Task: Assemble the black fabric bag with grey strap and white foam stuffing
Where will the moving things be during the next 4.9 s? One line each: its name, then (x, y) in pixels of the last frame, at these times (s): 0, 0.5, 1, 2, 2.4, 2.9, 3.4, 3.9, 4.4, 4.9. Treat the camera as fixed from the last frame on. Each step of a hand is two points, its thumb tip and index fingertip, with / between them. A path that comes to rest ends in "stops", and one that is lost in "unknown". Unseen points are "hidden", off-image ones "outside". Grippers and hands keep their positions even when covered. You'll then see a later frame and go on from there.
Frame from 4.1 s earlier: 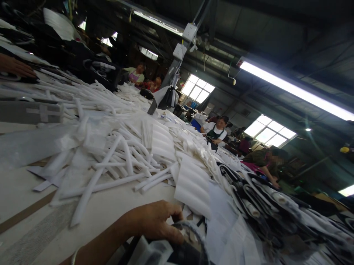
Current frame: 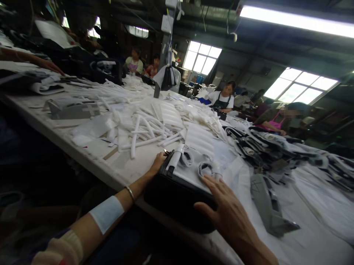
black fabric bag with grey straps: (184, 188) (189, 187) (185, 187) (182, 186) (180, 194) (180, 192) (179, 192) (178, 185) (181, 192) (176, 182)
left hand: (172, 159)/(168, 157) (179, 193)/(182, 182) (182, 183)/(181, 182) (184, 176)/(179, 176) (184, 184)/(178, 185) (192, 175)/(190, 168) (192, 170)/(190, 168) (190, 164)/(191, 166) unknown
right hand: (199, 203)/(202, 180) (182, 192)/(185, 187) (182, 189)/(184, 183) (180, 182)/(186, 181) (178, 193)/(184, 189) (177, 194)/(182, 187) (179, 190)/(181, 185) (177, 187)/(183, 189) (182, 176)/(183, 178) (185, 172)/(182, 176)

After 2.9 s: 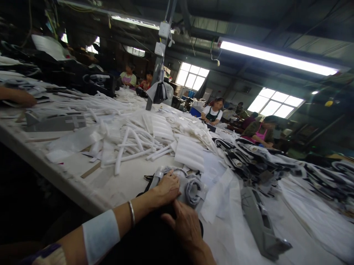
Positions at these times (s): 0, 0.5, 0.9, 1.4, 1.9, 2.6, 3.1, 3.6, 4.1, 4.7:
black fabric bag with grey straps: (169, 212) (167, 213) (166, 204) (169, 212) (164, 200) (165, 199) (164, 198) (167, 202) stops
thin translucent white wrapping sheet: (217, 195) (217, 195) (217, 195) (217, 195) (217, 195) (217, 195) (216, 192) (217, 188) (216, 192) (215, 187)
left hand: (181, 192)/(180, 183) (181, 185)/(180, 184) (179, 178)/(181, 180) unknown
right hand: (165, 215)/(170, 206) (166, 210)/(170, 203) (165, 207)/(172, 209) (170, 193)/(172, 196) (173, 189)/(171, 193) (220, 183)/(223, 182) (230, 184)/(228, 188) (239, 185)/(242, 185) (228, 201)/(230, 207) (215, 191)/(219, 198)

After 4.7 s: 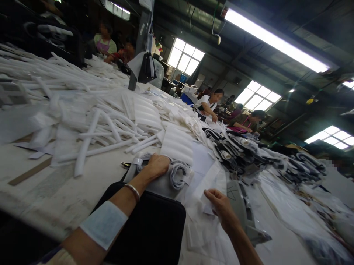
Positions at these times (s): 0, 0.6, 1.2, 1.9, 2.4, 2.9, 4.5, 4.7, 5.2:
black fabric bag with grey straps: (149, 204) (154, 200) (153, 200) (142, 195) (141, 200) (141, 205) (145, 215) stops
long white foam stick: (87, 142) (87, 142) (87, 142) (87, 142) (86, 140) hidden (151, 196) (156, 199) (156, 200)
left hand: (166, 163)/(167, 167) (164, 153)/(164, 157) (164, 161)/(167, 164) (133, 139)/(135, 141) (86, 151)/(83, 144) unknown
right hand: (205, 190)/(207, 197) (203, 174)/(204, 172) (207, 173)/(210, 166) (147, 204)/(142, 197) unknown

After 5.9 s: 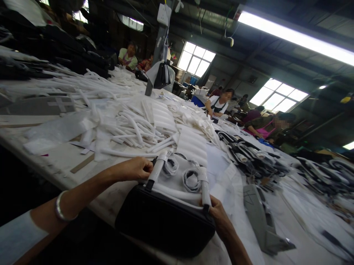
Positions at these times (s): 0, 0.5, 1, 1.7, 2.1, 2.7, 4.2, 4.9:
black fabric bag with grey straps: (170, 205) (171, 205) (170, 204) (169, 207) (166, 210) (165, 210) (162, 201) (161, 202)
thin translucent white wrapping sheet: (224, 188) (224, 188) (224, 188) (224, 188) (224, 188) (224, 188) (224, 188) (226, 195)
left hand: (152, 178)/(148, 180) (141, 184)/(145, 183) (144, 183)/(146, 184) (162, 214)/(158, 197) (170, 215)/(160, 198) (172, 211)/(161, 197) (193, 159)/(193, 160) (187, 162)/(184, 166)
right hand: (201, 206)/(201, 205) (206, 207)/(202, 201) (212, 209)/(204, 206) (194, 217)/(195, 220) (188, 215)/(190, 220) (180, 211)/(187, 195) (159, 205)/(170, 198) (247, 198)/(245, 198)

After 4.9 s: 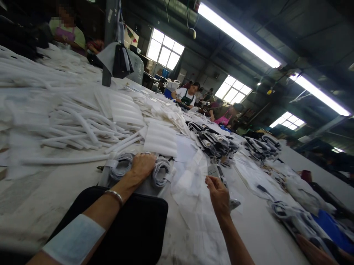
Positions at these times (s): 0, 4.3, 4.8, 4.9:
thin translucent white wrapping sheet: (191, 180) (147, 176) (144, 163) (142, 160)
left hand: (154, 157)/(151, 162) (146, 153)/(148, 156) (146, 144)/(147, 146) (141, 139)/(143, 141)

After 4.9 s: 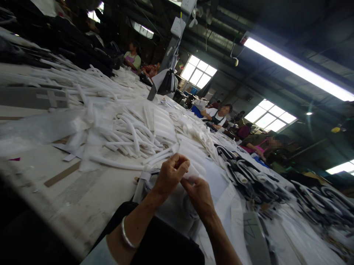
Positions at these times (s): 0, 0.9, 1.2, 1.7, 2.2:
thin translucent white wrapping sheet: (184, 185) (173, 204) (171, 202) (172, 202) (176, 204)
left hand: (187, 163)/(187, 165) (183, 174)/(182, 178) (181, 177)/(179, 177) (189, 179)/(189, 182) (195, 177)/(192, 182)
right hand: (181, 177)/(180, 184) (187, 236)/(181, 227) (171, 234)/(182, 217) (182, 208)/(179, 212) (192, 222)/(195, 212)

